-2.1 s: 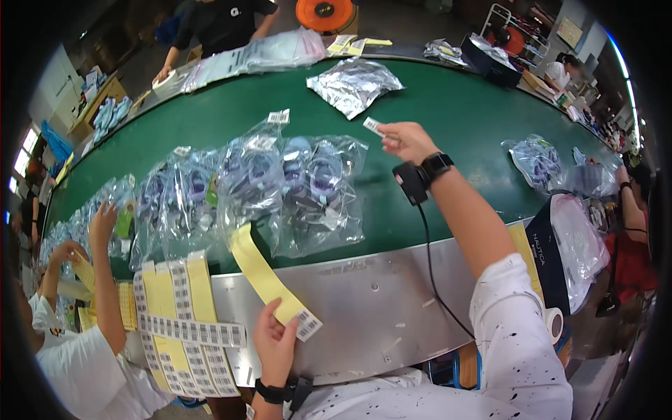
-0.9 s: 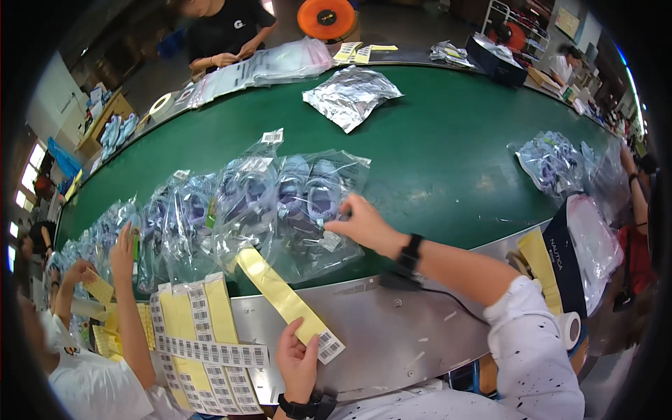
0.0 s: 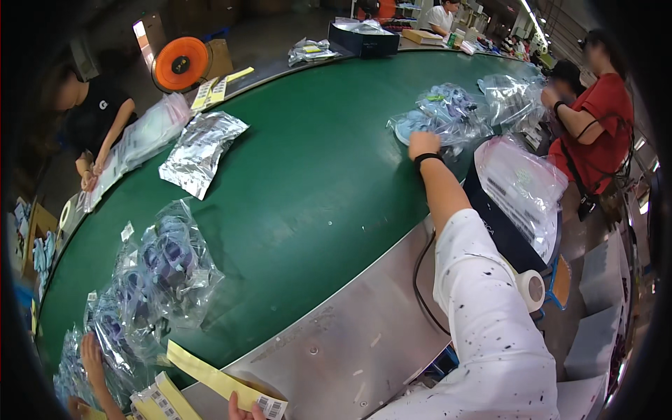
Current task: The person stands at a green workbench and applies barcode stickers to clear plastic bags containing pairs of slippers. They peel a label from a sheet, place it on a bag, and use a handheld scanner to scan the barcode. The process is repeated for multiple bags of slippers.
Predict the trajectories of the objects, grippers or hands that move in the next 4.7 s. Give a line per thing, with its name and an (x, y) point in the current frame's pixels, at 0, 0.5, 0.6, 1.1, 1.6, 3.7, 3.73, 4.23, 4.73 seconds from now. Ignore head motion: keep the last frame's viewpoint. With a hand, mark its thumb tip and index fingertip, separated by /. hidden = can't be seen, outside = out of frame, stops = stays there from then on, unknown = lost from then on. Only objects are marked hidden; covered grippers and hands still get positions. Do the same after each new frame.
yellow label backing strip: (223, 382) (227, 364) (224, 376) (230, 386) (220, 372) (228, 366) (226, 368) (241, 368) (245, 360)
clear bag of blue slippers: (430, 128) (193, 260) stops
clear bag of blue slippers: hidden (443, 115) (443, 115) (443, 115) (443, 115) (428, 121) (420, 122) (245, 252) (245, 252)
white barcode sticker: (265, 405) (266, 407) (266, 408) (268, 410) (269, 192) (219, 200) stops
white barcode sticker: (276, 411) (275, 399) (277, 405) (289, 408) (271, 395) (285, 388) (283, 388) (291, 402) (307, 385)
left hand: (255, 405)/(236, 393) (256, 399)/(245, 389) (261, 402)/(251, 392) (275, 400)/(261, 389) (263, 398)/(239, 384) (274, 394)/(252, 384) (275, 390)/(252, 381) (277, 401)/(266, 396) (306, 388)/(299, 379)
right hand: (408, 142)/(408, 142) (266, 392)/(258, 382) (272, 397)/(263, 389) (285, 391)/(278, 390) (281, 192)/(279, 192) (399, 133)/(401, 134) (389, 133)/(391, 133) (302, 398)/(307, 389) (309, 377)/(306, 373)

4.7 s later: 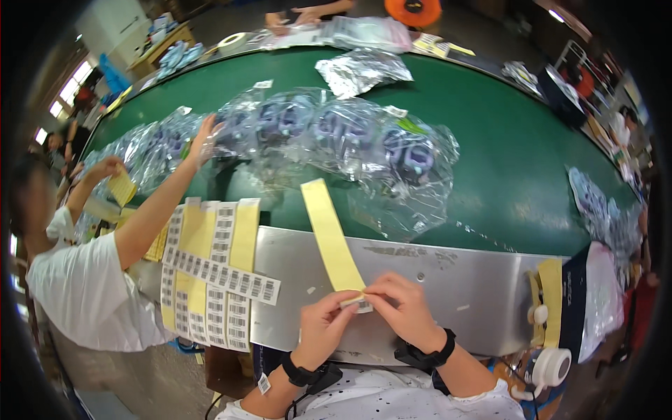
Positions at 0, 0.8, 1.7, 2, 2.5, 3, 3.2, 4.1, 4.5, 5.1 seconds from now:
yellow label backing strip: (332, 239) (333, 241) (339, 242) (334, 239) (318, 245) (316, 247) (319, 246) (317, 245) (338, 243) (351, 305)
clear bag of blue slippers: (407, 163) (407, 163) (407, 163) (407, 163) (407, 163) (407, 163) (407, 163) (375, 163) (392, 130) (380, 121)
white barcode sticker: (359, 304) (357, 305) (362, 306) (411, 235) (463, 143) (469, 123) (462, 135) (441, 137) hidden hidden
left hand: (353, 306)/(355, 294) (350, 305)/(352, 295) (355, 307)/(355, 294) (352, 308)/(350, 288) (347, 299)/(340, 277) (339, 304)/(336, 280) (339, 305)/(338, 281) (333, 303)/(334, 281) (349, 292)/(346, 277) (321, 356)/(330, 348)
right hand: (372, 297)/(371, 292) (372, 304)/(371, 300) (377, 306)/(379, 303) (374, 311)/(376, 307) (456, 158)/(461, 152) (451, 146)/(462, 132) (465, 139)/(467, 139) (371, 172)/(373, 159) (424, 152)/(414, 141) (471, 220)/(465, 218)

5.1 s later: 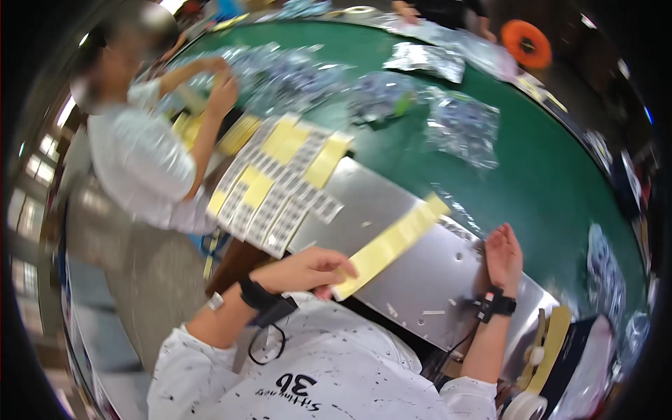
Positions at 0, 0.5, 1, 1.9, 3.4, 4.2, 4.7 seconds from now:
yellow label backing strip: (391, 245) (233, 287) hidden hidden hidden hidden hidden
left hand: (343, 280)/(354, 278) (234, 313)/(240, 313) (227, 268)/(224, 263) (232, 194)/(235, 186) (241, 195)/(235, 193) (239, 191)/(237, 192) (226, 187)/(228, 188)
right hand: (511, 230)/(507, 225) (519, 230)/(512, 223) (516, 230)/(511, 224) (258, 195)/(260, 187) (262, 200)/(264, 197) (263, 200)/(264, 196) (253, 175)/(258, 179)

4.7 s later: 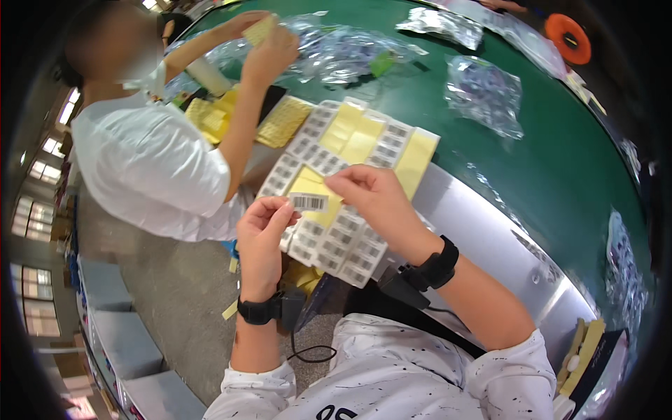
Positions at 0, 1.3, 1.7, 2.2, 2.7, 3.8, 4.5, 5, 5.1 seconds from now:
clear bag of blue slippers: (624, 262) (575, 180) (527, 166) (522, 168) (533, 167) (532, 121) (505, 112) stops
clear bag of blue slippers: hidden (620, 263) (620, 263) (620, 263) (620, 263) (619, 264) (577, 208) stops
white barcode sticker: (308, 202) (570, 128) (595, 162) (586, 157) (570, 160) (535, 103) stops
left hand: (289, 205)/(291, 204) (426, 240)/(428, 218) (487, 161)/(499, 133) (561, 169)/(563, 151) (559, 175)/(560, 160) (527, 161)/(535, 145) (408, 245)/(405, 216) (435, 220)/(429, 187) (432, 224)/(427, 191)
right hand: (332, 189)/(334, 191) (560, 166)/(578, 139) (580, 166)/(589, 164) (565, 168)/(578, 164) (573, 162)/(573, 165) (605, 254)/(609, 247) (512, 266)/(508, 255) (517, 261)/(512, 256) (518, 261)/(513, 256)

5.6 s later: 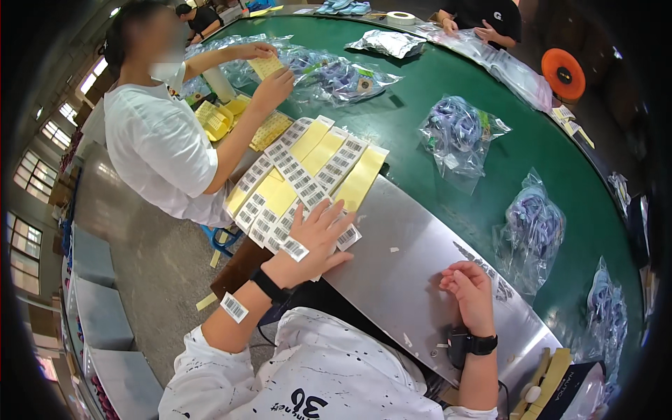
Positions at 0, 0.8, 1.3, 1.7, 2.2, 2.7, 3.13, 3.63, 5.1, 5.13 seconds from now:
long strip of barcode labels: (310, 191) (310, 191) (359, 218) (401, 224) (450, 288) (457, 287) (452, 294) (440, 303) (439, 292) (437, 294)
white barcode sticker: hidden hidden (322, 160) (427, 139) (500, 239) (488, 242) (494, 243) (492, 251) (530, 179) (528, 180)
white barcode sticker: hidden hidden (333, 176) (409, 153) (475, 257) (470, 264) (471, 264) (466, 266) (457, 257) (456, 259)
left hand: (346, 253)/(352, 219) (319, 290)/(324, 259) (314, 285)/(316, 256) (407, 169)/(417, 179) (473, 255)/(478, 242) (471, 253)/(480, 240) (467, 257)/(475, 250) (465, 255)/(471, 251) (454, 252)/(462, 239) (452, 252)/(460, 239)
right hand: (457, 273)/(452, 268) (334, 234)/(347, 209) (381, 249)/(372, 250) (408, 284)/(399, 283) (487, 263)/(483, 268) (478, 272)/(477, 277) (492, 260)/(495, 251) (482, 261)/(483, 257) (531, 190)/(530, 193) (528, 189)/(527, 192)

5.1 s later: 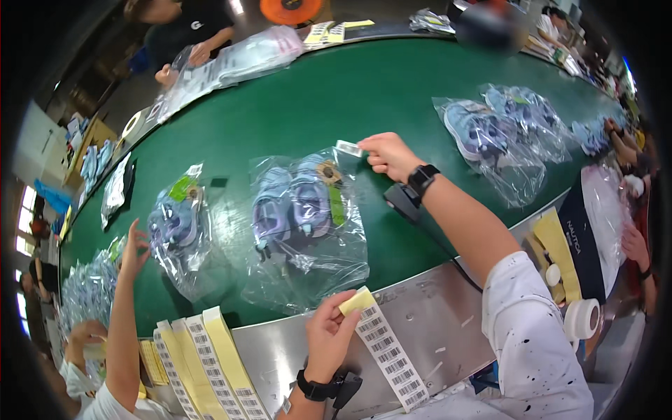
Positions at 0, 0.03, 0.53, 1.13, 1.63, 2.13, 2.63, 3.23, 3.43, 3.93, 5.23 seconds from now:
long strip of barcode labels: (387, 350) (388, 351) (389, 350) (382, 307) (361, 298) (348, 359) (342, 360) (337, 342) (340, 368) (323, 370) (326, 373)
clear bag of blue slippers: (304, 223) (304, 223) (304, 223) (239, 251) (196, 236) stops
clear bag of blue slippers: (485, 142) (485, 142) (485, 142) (485, 142) (485, 142) (399, 144) (235, 220) stops
white barcode sticker: (349, 148) (348, 151) (337, 162) hidden hidden (215, 166) (215, 166) (215, 166) (215, 166) (215, 166) hidden
white barcode sticker: (366, 313) (368, 314) (370, 313) hidden hidden (314, 312) (315, 315) (302, 225) (299, 195) (294, 129) (268, 144)
left hand: (359, 313)/(353, 292) (358, 314)/(352, 293) (358, 314)/(352, 292) (368, 292)/(358, 271) (357, 294)/(334, 260) (309, 323)/(302, 301) (307, 323)/(302, 302) (326, 313)/(320, 298) (325, 322)/(314, 291) (290, 334)/(278, 305) (292, 338)/(278, 307)
right hand: (362, 143)/(365, 146) (359, 146)/(361, 148) (338, 160)/(346, 160) (282, 197)/(301, 191) (402, 85)/(401, 80) (411, 133)/(425, 124) (305, 282)/(299, 270) (333, 308)/(330, 306) (332, 309)/(328, 305) (297, 147)/(309, 134) (289, 131)/(296, 108)

